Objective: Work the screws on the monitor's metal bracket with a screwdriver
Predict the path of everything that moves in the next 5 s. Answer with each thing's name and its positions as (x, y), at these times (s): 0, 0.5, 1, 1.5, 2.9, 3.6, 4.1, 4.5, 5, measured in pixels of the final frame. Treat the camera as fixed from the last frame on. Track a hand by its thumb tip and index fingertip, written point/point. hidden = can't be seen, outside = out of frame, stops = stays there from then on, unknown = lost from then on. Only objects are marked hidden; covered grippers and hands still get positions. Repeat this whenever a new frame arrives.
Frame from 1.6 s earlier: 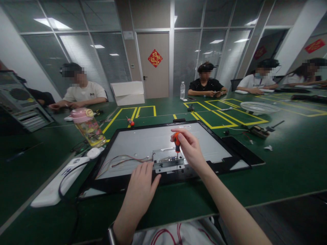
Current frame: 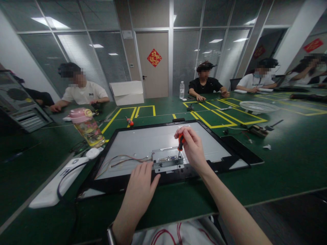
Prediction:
right hand: (183, 130)/(178, 134) (182, 131)/(177, 133) (178, 133)/(177, 130) (179, 132)/(178, 128) (185, 130)/(179, 128) (181, 131)/(178, 133) (185, 130)/(181, 131) (186, 131)/(180, 129) (181, 134)/(176, 132)

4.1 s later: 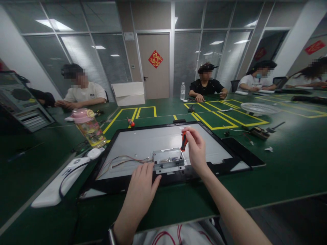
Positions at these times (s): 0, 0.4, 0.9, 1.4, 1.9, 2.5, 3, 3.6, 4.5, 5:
orange and black screwdriver: (184, 143) (184, 142) (181, 144) (181, 146) (182, 150) (182, 150) (181, 150) (186, 149) (192, 148) (192, 151)
right hand: (187, 131)/(183, 132) (188, 132)/(181, 130) (183, 135)/(178, 133) (179, 138)/(177, 135) (183, 146)/(180, 141) (183, 149)/(181, 141) (185, 147)/(180, 144) (189, 147)/(186, 141) (195, 151)/(196, 138) (193, 153)/(195, 140)

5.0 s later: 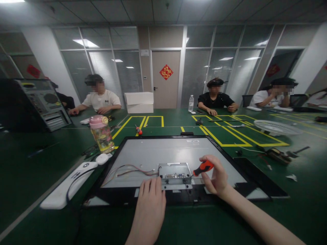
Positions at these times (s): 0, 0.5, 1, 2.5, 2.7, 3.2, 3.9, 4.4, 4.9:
orange and black screwdriver: (201, 169) (202, 167) (200, 164) (195, 167) (195, 167) (195, 166) (192, 160) (195, 162) (196, 162)
right hand: (203, 172)/(206, 158) (204, 170)/(207, 156) (205, 167)/(207, 151) (198, 169)/(196, 155) (200, 170)/(197, 156) (196, 166)/(196, 157) (197, 154)/(192, 149) (200, 158)/(194, 148) (201, 160)/(197, 148)

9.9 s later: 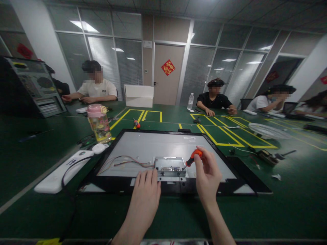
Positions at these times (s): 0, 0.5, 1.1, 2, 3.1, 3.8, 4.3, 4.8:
right hand: (196, 155)/(196, 149) (197, 158)/(191, 150) (198, 158)/(193, 147) (190, 160)/(189, 155) (197, 158)/(194, 150) (196, 157)/(193, 147) stops

